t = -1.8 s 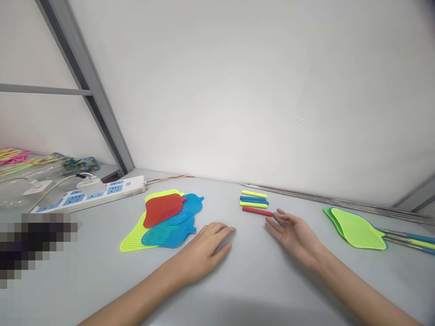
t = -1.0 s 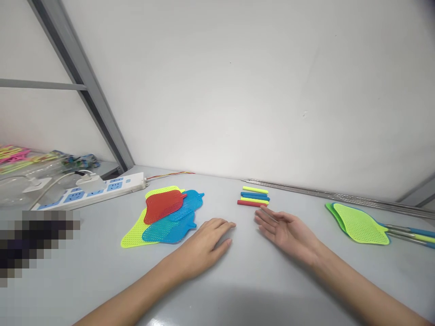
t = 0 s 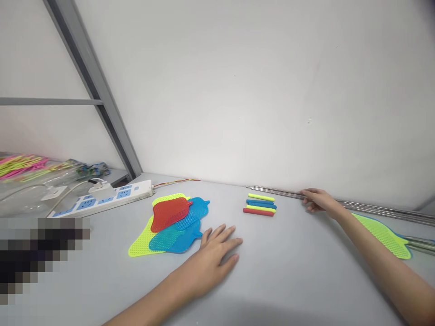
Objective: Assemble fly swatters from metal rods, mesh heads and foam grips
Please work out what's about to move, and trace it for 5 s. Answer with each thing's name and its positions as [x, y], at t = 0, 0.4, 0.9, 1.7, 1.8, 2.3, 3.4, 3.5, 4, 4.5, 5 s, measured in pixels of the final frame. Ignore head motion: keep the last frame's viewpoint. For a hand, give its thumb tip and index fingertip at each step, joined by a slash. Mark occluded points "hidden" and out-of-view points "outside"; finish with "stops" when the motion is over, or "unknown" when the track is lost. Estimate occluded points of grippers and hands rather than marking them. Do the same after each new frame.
long metal rod: hidden hidden hidden [343, 194] [343, 192] [341, 186] [303, 204] [304, 206] [307, 226] [309, 250] [309, 263]
left hand: [236, 256]/[243, 242] [235, 254]/[243, 240] [235, 248]/[240, 233] [233, 247]/[238, 234] [233, 246]/[238, 234] [233, 246]/[238, 234] [222, 222]/[228, 199] [220, 220]/[225, 197] [213, 214]/[211, 218] [220, 220]/[219, 225] [223, 224]/[222, 230]
right hand: [301, 193]/[301, 193] [305, 197]/[306, 194] [307, 198]/[309, 199] [311, 188]/[313, 189] [312, 185]/[313, 185] [309, 177]/[310, 180] [277, 205]/[268, 200] [277, 210]/[268, 204] [269, 242]/[253, 235] [267, 222]/[258, 232] [257, 234]/[251, 242]

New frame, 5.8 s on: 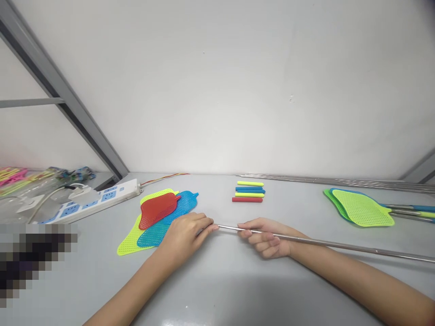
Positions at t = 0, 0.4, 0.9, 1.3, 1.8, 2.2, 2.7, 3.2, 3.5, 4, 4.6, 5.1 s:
long metal rod: [294, 239] [295, 241] [295, 243] [295, 246] [294, 257] [292, 258] [292, 255] [292, 238] [292, 243] stops
left hand: [216, 226]/[214, 230] [219, 232]/[211, 237] [228, 238]/[224, 239] [237, 246]/[219, 251] [234, 244]/[216, 257] [230, 241]/[212, 257] [231, 241]/[213, 260] [225, 233]/[207, 251] [226, 233]/[205, 251] [227, 234]/[208, 252] [228, 234]/[210, 252] [227, 235]/[213, 252]
right hand: [242, 227]/[249, 235] [241, 230]/[248, 238] [241, 231]/[245, 240] [239, 234]/[243, 247] [235, 244]/[244, 255] [235, 246]/[242, 255] [235, 242]/[242, 256] [239, 233]/[252, 242] stops

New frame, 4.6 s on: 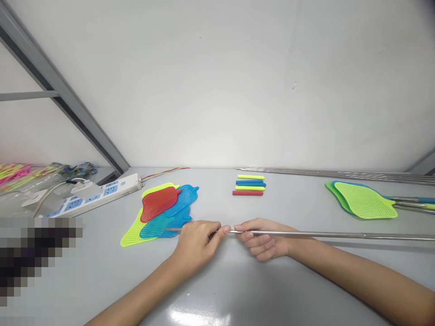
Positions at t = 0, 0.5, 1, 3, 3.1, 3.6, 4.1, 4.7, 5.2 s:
left hand: [227, 227]/[210, 244] [227, 228]/[213, 244] [228, 226]/[212, 240] [165, 184]/[173, 208] [165, 185]/[173, 208] [174, 189]/[178, 205] unknown

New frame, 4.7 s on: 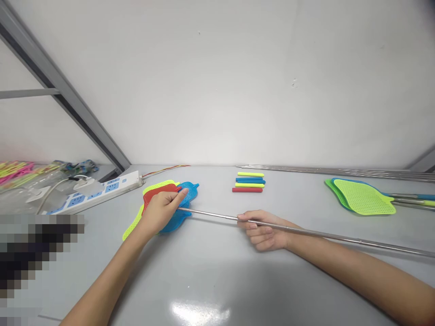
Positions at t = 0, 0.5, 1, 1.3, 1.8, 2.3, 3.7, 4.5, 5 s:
left hand: [187, 192]/[167, 204] [190, 192]/[169, 204] [192, 193]/[171, 206] [193, 194]/[172, 207] [192, 193]/[173, 208] [184, 191]/[175, 209] [216, 226]/[212, 235] [220, 231]/[214, 241] [221, 232]/[216, 243]
right hand: [240, 218]/[255, 227] [241, 218]/[256, 226] [241, 219]/[257, 226] [241, 219]/[257, 226] [240, 219]/[257, 227] [239, 219]/[255, 227] [242, 225]/[259, 231] [241, 231]/[260, 238] [240, 232]/[260, 239]

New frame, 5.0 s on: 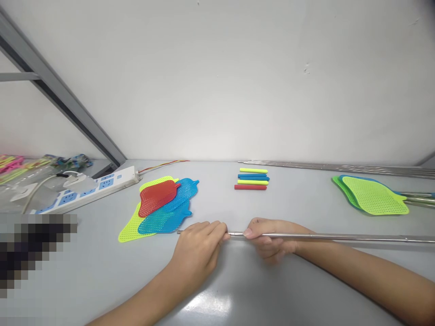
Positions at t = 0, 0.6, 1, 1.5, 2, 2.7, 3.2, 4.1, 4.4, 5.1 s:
left hand: [223, 234]/[219, 245] [226, 238]/[224, 248] [231, 237]/[226, 246] [232, 236]/[233, 236] [224, 223]/[226, 226] [227, 230]/[226, 230] [223, 231]/[222, 231] [229, 231]/[211, 234] [226, 229]/[206, 243] [230, 230]/[214, 246]
right hand: [245, 234]/[267, 242] [245, 235]/[266, 243] [244, 236]/[266, 244] [242, 231]/[264, 241] [240, 225]/[258, 236] [240, 223]/[259, 235] [240, 224]/[258, 236] [240, 223]/[258, 235] [238, 227]/[256, 239] [239, 225]/[257, 239]

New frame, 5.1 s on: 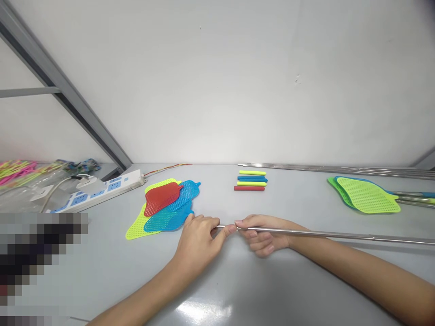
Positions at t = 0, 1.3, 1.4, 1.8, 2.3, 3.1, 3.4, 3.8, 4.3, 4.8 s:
long metal rod: [303, 233] [303, 235] [303, 236] [302, 233] [302, 224] [293, 211] [292, 211] [292, 212] [290, 212] [295, 213]
left hand: [230, 227]/[214, 242] [231, 225]/[222, 237] [230, 225]/[224, 236] [230, 224]/[222, 238] [228, 219]/[226, 231] [223, 214]/[217, 215] [219, 212]/[214, 212] [217, 209]/[212, 209] [219, 211]/[211, 214] [223, 212]/[209, 223]
right hand: [237, 222]/[254, 235] [237, 221]/[253, 233] [238, 221]/[253, 234] [238, 219]/[251, 235] [239, 221]/[236, 229] [243, 200]/[242, 224] [242, 201]/[241, 222] stops

